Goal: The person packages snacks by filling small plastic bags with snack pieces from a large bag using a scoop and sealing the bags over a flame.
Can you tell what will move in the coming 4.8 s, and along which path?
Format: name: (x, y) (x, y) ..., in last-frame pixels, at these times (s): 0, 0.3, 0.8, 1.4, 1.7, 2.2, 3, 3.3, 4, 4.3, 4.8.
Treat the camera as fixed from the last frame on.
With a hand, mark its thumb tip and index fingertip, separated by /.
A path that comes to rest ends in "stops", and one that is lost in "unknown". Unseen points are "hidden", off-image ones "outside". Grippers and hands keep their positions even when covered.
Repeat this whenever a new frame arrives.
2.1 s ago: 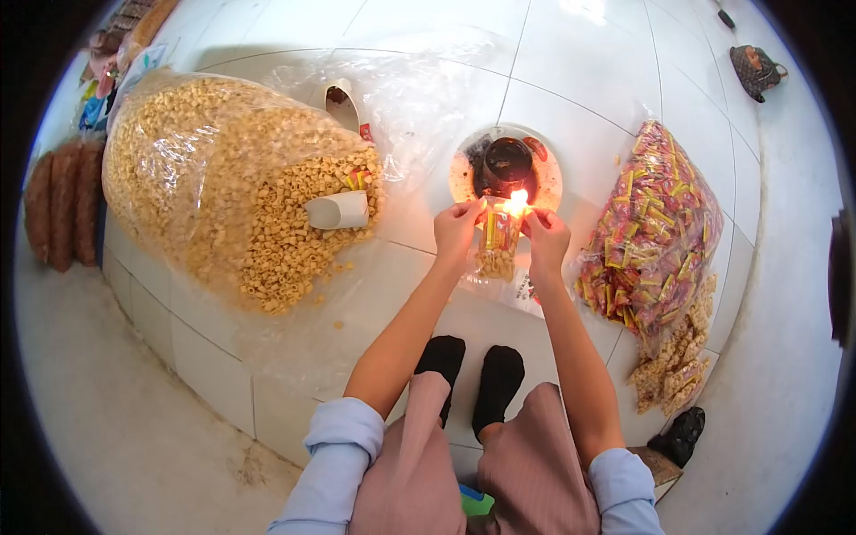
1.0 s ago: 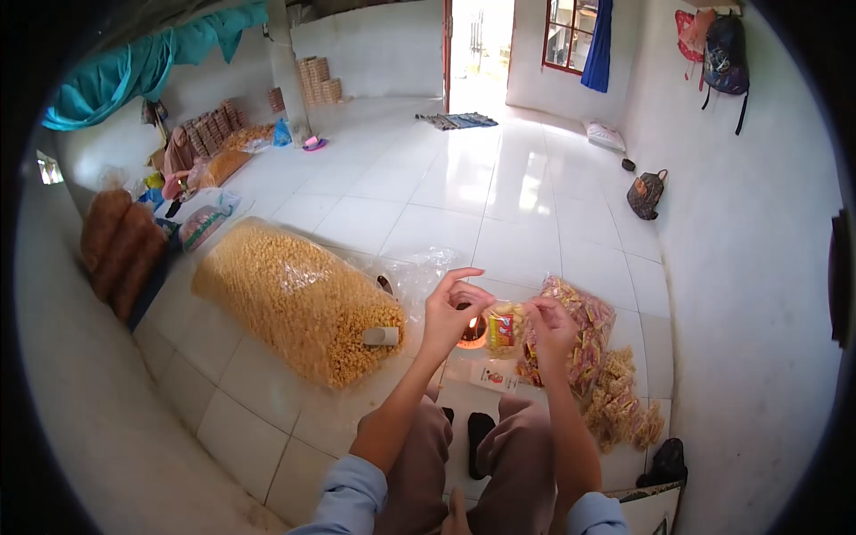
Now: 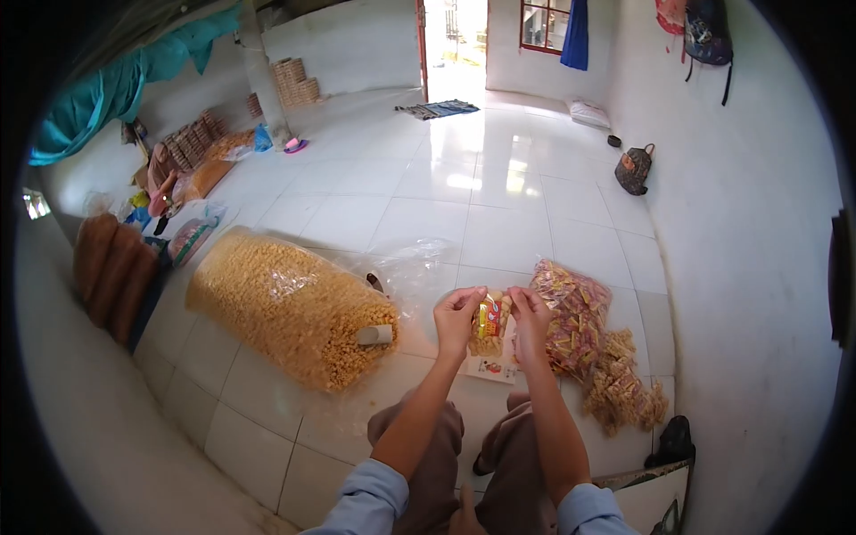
small snack bag with red-yellow sachet: (490, 322) (530, 327) (633, 369) (627, 381) (629, 390) (629, 390) (629, 390) (629, 390) hidden hidden hidden
small clear plastic bag: hidden hidden hidden hidden hidden (468, 355) (452, 357) (430, 342) (477, 279) (469, 292) (467, 299)
left hand: (483, 290)/(485, 290) (525, 290)/(525, 295) (641, 366)/(635, 347) (630, 376)/(630, 363) (562, 372)/(562, 369) (438, 369)/(437, 364) (439, 351)/(436, 353) (428, 338)/(427, 343) (459, 277)/(440, 261) (455, 289)/(447, 276) (453, 295)/(449, 293)
right hand: (515, 290)/(508, 290) (562, 308)/(549, 307) (649, 357)/(643, 358) (640, 379)/(650, 377) (600, 385)/(595, 385) (478, 364)/(479, 355) (465, 376)/(466, 359) (459, 378)/(464, 364) (513, 280)/(517, 277) (496, 287)/(501, 285) (501, 301)/(494, 297)

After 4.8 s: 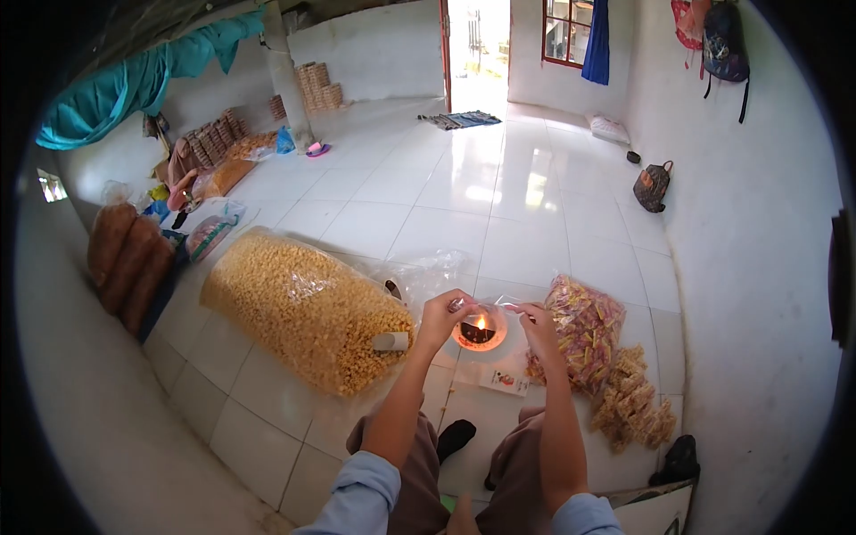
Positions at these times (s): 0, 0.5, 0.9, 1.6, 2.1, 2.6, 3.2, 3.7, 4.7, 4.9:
small clear plastic bag: (487, 310) (494, 314) (486, 310) (485, 312) (482, 311) (464, 317) (451, 321) (400, 336) (356, 352) (340, 353)
left hand: (473, 305)/(470, 304) (476, 310)/(477, 307) (470, 307)/(466, 308) (469, 313)/(467, 302) (458, 307)/(457, 302) (436, 300)/(435, 306) (452, 341)/(454, 298) (403, 346)/(396, 332) (366, 355)/(358, 351) (349, 355)/(340, 353)
right hand: (520, 313)/(513, 309) (523, 310)/(515, 307) (519, 304)/(520, 303) (525, 309)/(512, 303) (519, 312)/(511, 302) (507, 314)/(501, 305) (459, 320)/(453, 313) (403, 334)/(399, 333) (396, 345)/(389, 324) (402, 326)/(391, 311)

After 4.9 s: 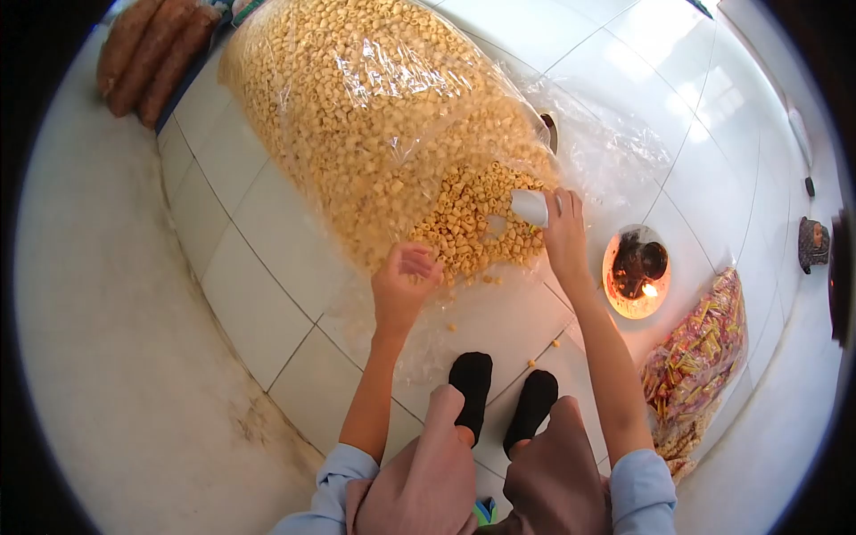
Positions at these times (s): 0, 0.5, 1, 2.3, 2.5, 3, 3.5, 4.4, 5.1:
small clear plastic bag: (419, 265) (409, 263) (465, 206) (495, 224) (501, 226) (490, 223) (483, 221) (503, 209) (502, 207)
white plastic scoop: (531, 207) (463, 230) (575, 163) (519, 212) (524, 207) (544, 202) (518, 223) (536, 245) (536, 245)
left hand: (436, 264)/(419, 251) (434, 261)/(419, 249) (488, 214)/(470, 185) (511, 238)/(502, 197) (486, 217)/(491, 206) (477, 219)/(472, 215) (469, 210)/(467, 216) (518, 216)/(512, 188) (511, 201)/(510, 191)
right hand: (550, 223)/(547, 190) (463, 250)/(464, 210) (600, 210)/(607, 137) (572, 213)/(545, 177) (570, 221)/(541, 173) (564, 229)/(570, 181) (519, 228)/(538, 205) (532, 209)/(535, 204) (508, 221)/(521, 192)

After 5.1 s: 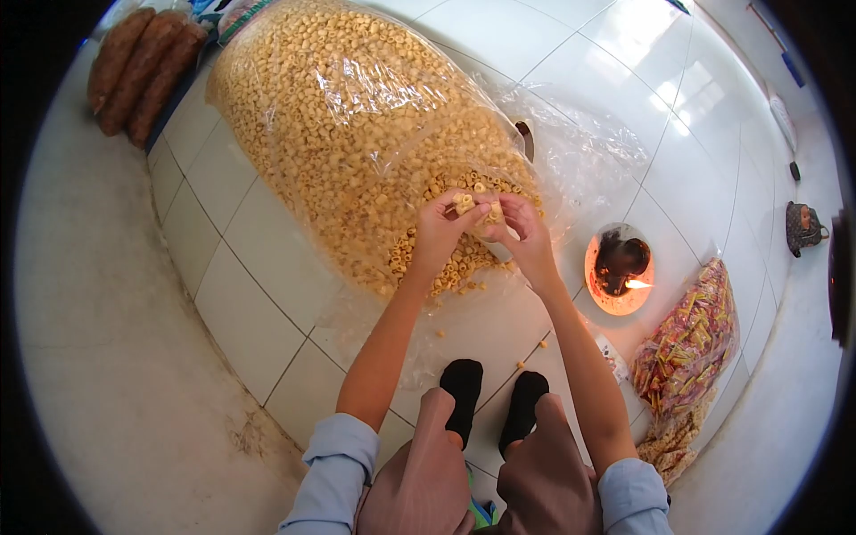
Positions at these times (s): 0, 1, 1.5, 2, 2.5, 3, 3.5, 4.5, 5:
small clear plastic bag: (477, 214) (485, 208) (485, 212) (493, 220) (496, 218) (493, 226) (481, 233) (420, 233) (412, 242)
white plastic scoop: (496, 246) (496, 246) (496, 246) (496, 246) (496, 246) (496, 246) (496, 246) (486, 226) (466, 230)
left hand: (485, 208)/(485, 198) (480, 199)/(475, 184) (478, 201)/(478, 196) (513, 248)/(495, 202) (490, 224)/(482, 221) (517, 252)/(486, 190) (504, 248)/(480, 215) (447, 233)/(419, 219) (442, 243)/(412, 225)
right hand: (484, 226)/(495, 198) (508, 202)/(506, 193) (502, 208)/(508, 191) (513, 204)/(512, 199) (517, 203)/(511, 202) (509, 209)/(509, 204) (515, 217)/(504, 216) (497, 253)/(506, 219) (482, 251)/(477, 217)

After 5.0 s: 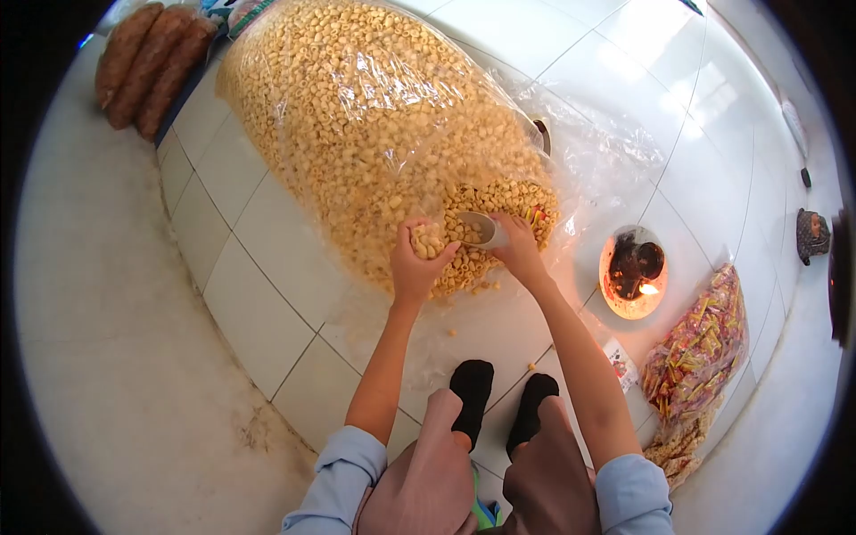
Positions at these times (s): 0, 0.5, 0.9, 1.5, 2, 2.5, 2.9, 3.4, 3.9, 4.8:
small clear plastic bag: (427, 241) (467, 230) (468, 221) (469, 225) (614, 309) (741, 524) (723, 496) (686, 492) (695, 492) (740, 446)
white plastic scoop: (481, 230) (531, 187) (531, 183) (504, 235) stops
left hand: (458, 243)/(427, 224) (489, 240)/(458, 218) (483, 238)/(453, 214) (486, 244)/(463, 222) (609, 304)/(605, 230) unknown
right hand: (496, 251)/(493, 216) (575, 211)/(552, 156) (571, 207)/(551, 154) (494, 238)/(488, 206) (686, 346)/(702, 311) unknown

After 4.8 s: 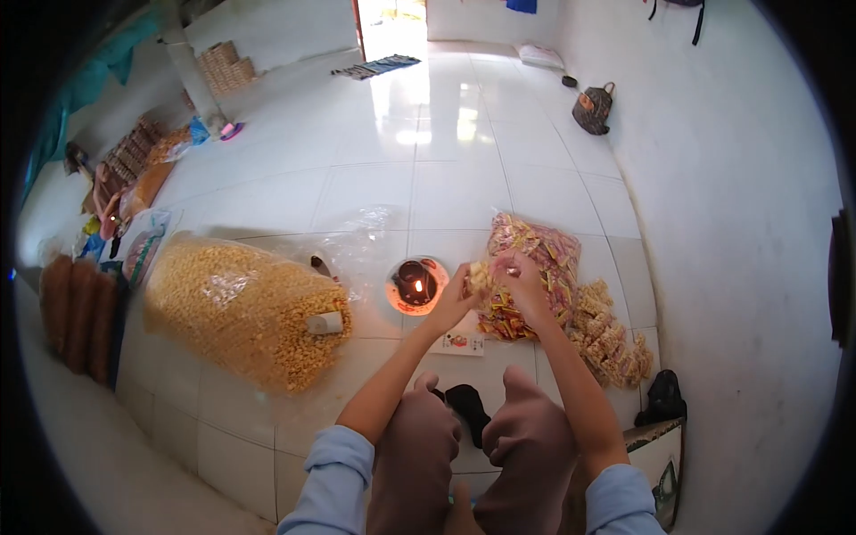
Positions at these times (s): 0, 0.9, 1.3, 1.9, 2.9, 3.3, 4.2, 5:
small clear plastic bag: (480, 280) (466, 325) (468, 310) (409, 265) (397, 260) (408, 266) (400, 264) (406, 276)
red and yellow sachet: hidden hidden (513, 294) (425, 244) (415, 240) (405, 251) (394, 245) hidden
left hand: (489, 293)/(482, 267) (477, 331)/(463, 316) (480, 318)/(464, 297) (429, 273)/(392, 246) (414, 268)/(379, 229) (421, 276)/(393, 235) (427, 274)/(391, 234) (422, 281)/(415, 251)
right hand: (493, 269)/(496, 266) (486, 314)/(490, 321) (512, 295)/(517, 291) (455, 248)/(446, 232) (443, 244)/(445, 235) (426, 250)/(421, 246) (408, 261)/(410, 246) (409, 245)/(415, 241)

